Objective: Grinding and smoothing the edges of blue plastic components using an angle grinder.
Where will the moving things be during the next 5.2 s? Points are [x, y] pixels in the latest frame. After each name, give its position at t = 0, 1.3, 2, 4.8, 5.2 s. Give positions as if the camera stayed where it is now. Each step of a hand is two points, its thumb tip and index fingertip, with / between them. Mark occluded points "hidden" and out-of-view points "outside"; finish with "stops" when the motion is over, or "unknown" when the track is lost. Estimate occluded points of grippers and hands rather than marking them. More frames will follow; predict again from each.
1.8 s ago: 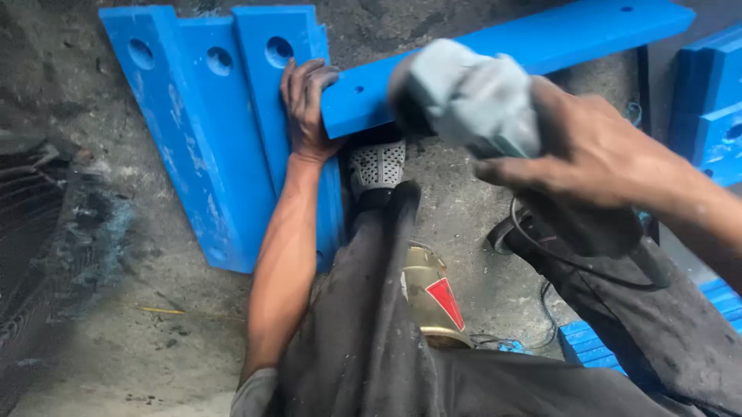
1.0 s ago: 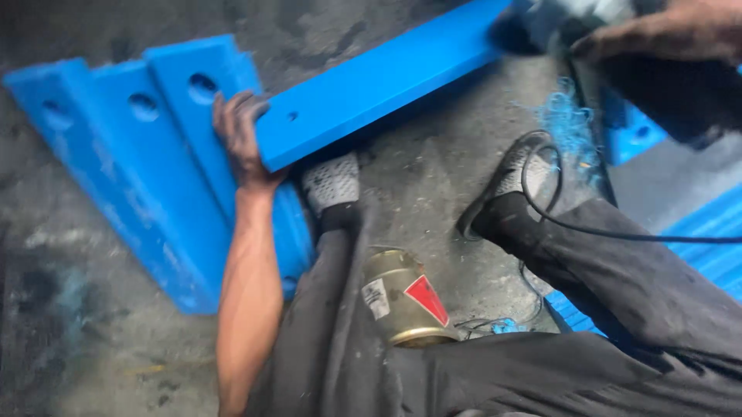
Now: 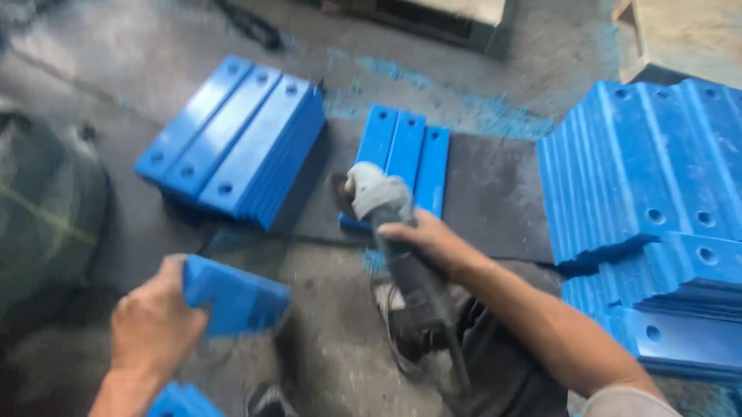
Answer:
grey angle grinder: [400, 243] [394, 258] [374, 272] hidden [254, 351]
blue plastic bar with holes: [232, 299] [280, 322] [285, 321] [263, 340] [237, 359]
left hand: [203, 297]/[183, 263] [291, 327]/[270, 315] [295, 329]/[267, 311] outside outside
right hand: [384, 233]/[381, 231] [386, 288]/[377, 231] [385, 312]/[378, 249] unknown

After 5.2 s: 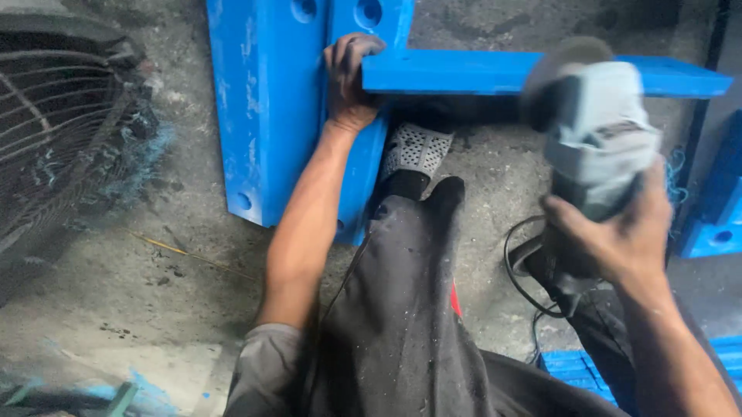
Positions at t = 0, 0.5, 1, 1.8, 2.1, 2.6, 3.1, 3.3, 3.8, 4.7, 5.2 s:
grey angle grinder: [591, 168] [445, 131] [661, 170] [667, 159] outside outside outside outside outside outside outside
blue plastic bar with holes: [522, 73] [545, 76] [540, 81] [541, 69] [539, 72] outside outside outside outside [733, 269] outside
left hand: [402, 76]/[380, 53] [401, 71]/[383, 43] [409, 63]/[390, 50] [423, 58]/[393, 37] [414, 59]/[389, 41] [703, 109]/outside outside outside outside outside outside
right hand: [553, 204]/[620, 155] [419, 168]/[470, 120] [618, 186]/[679, 163] [620, 176]/[685, 150] [739, 185]/outside outside outside outside outside outside outside

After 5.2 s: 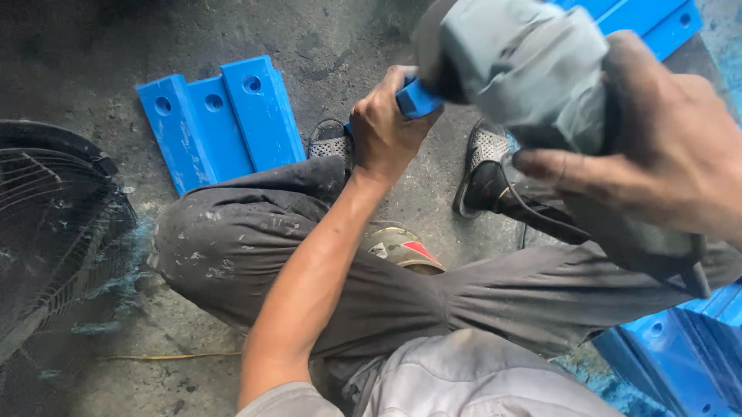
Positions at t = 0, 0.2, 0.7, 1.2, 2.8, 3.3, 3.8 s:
grey angle grinder: [562, 116] [542, 125] [657, 94] [603, 120] hidden hidden hidden
blue plastic bar with holes: [417, 98] [410, 111] [442, 78] [420, 90] [372, 119] [445, 126] [445, 116]
left hand: [445, 98]/[415, 74] [446, 102]/[412, 76] [444, 98]/[423, 73] [445, 98]/[423, 72] [448, 146]/[426, 124] [452, 145]/[442, 110] [472, 142]/[505, 70]
right hand: [530, 171]/[591, 72] [520, 179]/[576, 78] [596, 133]/[649, 39] [565, 165]/[629, 83] unknown

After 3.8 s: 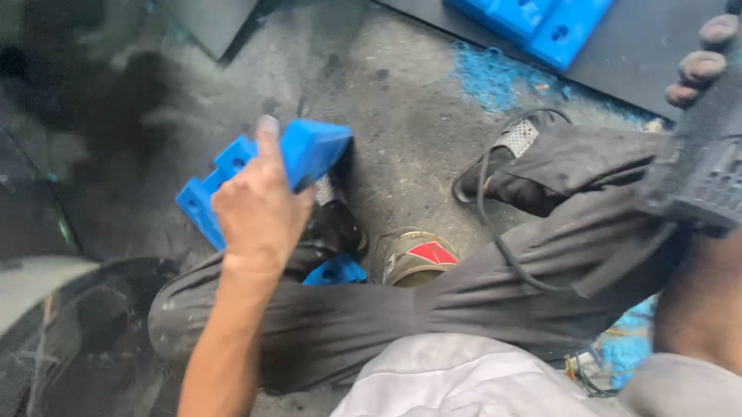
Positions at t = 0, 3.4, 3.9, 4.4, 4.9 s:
grey angle grinder: hidden hidden hidden [458, 152] [507, 167]
blue plastic bar with holes: [311, 151] [612, 6] stops
blue plastic bar with holes: [241, 160] [241, 160] [275, 254] [257, 212] [279, 177]
left hand: [316, 179]/[279, 120] [289, 286]/[267, 300] [310, 281]/[270, 305] [329, 203]/[295, 203] unknown

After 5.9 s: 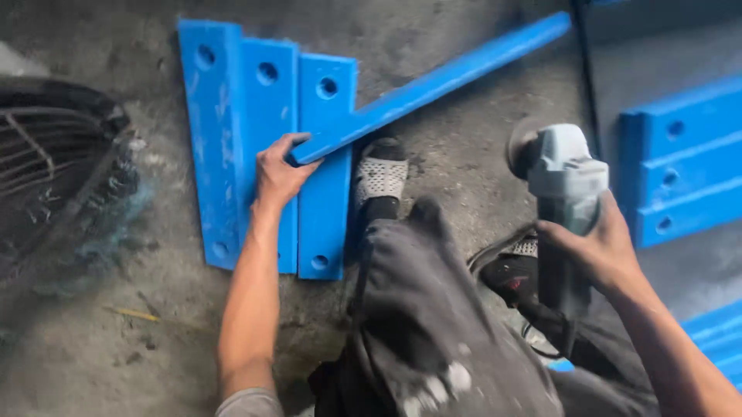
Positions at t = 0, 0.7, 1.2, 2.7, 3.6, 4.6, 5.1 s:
grey angle grinder: [566, 214] [353, 183] [420, 174] [534, 114] [467, 144] [739, 336] outside
blue plastic bar with holes: [431, 88] [413, 114] [413, 112] [396, 108] [399, 114] [522, 126] [659, 122]
left hand: [321, 158]/[309, 134] [317, 164]/[294, 158] [312, 164]/[291, 163] [307, 149]/[287, 153] [307, 146]/[291, 150] [550, 136]/[641, 84] [605, 199]/[669, 179]
right hand: [543, 225]/[568, 191] [359, 219]/[370, 168] [403, 204]/[427, 165] [509, 139]/[548, 107] [448, 175]/[479, 129] [697, 349]/outside outside

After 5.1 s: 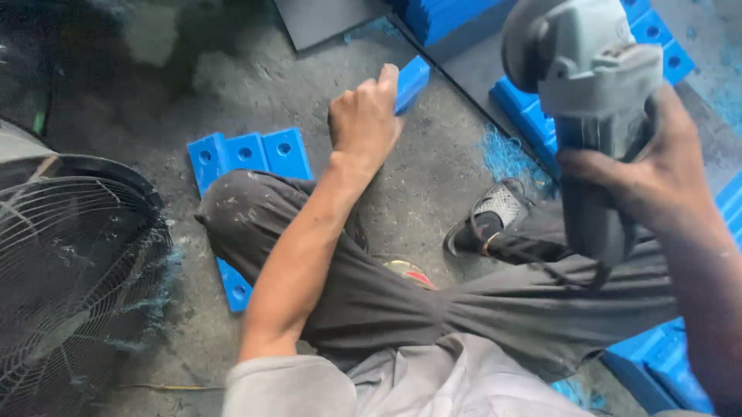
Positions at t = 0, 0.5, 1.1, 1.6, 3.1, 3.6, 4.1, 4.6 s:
grey angle grinder: [594, 122] [529, 133] [502, 134] [487, 145] [478, 126] [480, 116] [468, 117] [468, 135]
blue plastic bar with holes: [408, 86] [393, 125] [386, 133] [373, 137] [376, 136] [381, 133] [385, 137] [377, 145]
left hand: [389, 114]/[386, 84] [390, 142]/[380, 116] [387, 144]/[378, 116] stops
right hand: [561, 166]/[600, 92] [508, 169]/[554, 100] [489, 170]/[525, 95] [474, 186]/[513, 114] [463, 165]/[490, 91] [458, 161]/[483, 77] [449, 164]/[477, 81] [454, 175]/[488, 94]

